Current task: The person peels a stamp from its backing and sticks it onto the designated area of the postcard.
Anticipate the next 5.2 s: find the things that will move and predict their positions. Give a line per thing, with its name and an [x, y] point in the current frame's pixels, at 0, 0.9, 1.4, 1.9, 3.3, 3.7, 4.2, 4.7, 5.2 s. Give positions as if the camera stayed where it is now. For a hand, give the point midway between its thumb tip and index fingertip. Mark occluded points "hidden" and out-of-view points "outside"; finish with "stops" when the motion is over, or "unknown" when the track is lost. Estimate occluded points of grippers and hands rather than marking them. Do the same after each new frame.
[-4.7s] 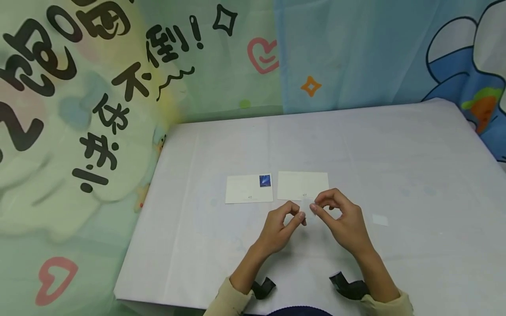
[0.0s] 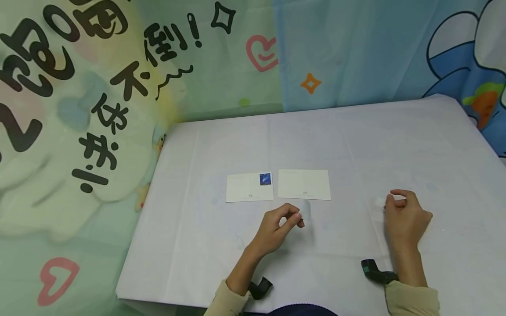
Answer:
purple stamp: [305, 209] [304, 210] [302, 213] [302, 212] [321, 178] stops
left hand: [309, 214] [308, 214] [302, 208] [305, 201] [323, 172] stops
right hand: [396, 191] [318, 207] [314, 217] [314, 217] [334, 181] stops

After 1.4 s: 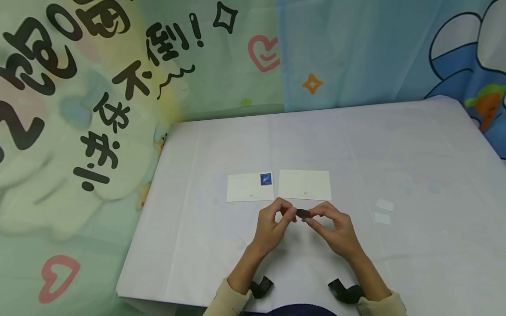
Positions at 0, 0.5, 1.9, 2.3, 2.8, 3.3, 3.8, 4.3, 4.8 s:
purple stamp: [303, 213] [302, 213] [322, 179] stops
left hand: [303, 208] [306, 202] [324, 172] [324, 172] [324, 172] [324, 173] [323, 172] [322, 167] [309, 160]
right hand: [315, 217] [315, 217] [335, 182] [336, 182] [336, 182] [336, 183] [336, 183] [336, 183] [339, 176]

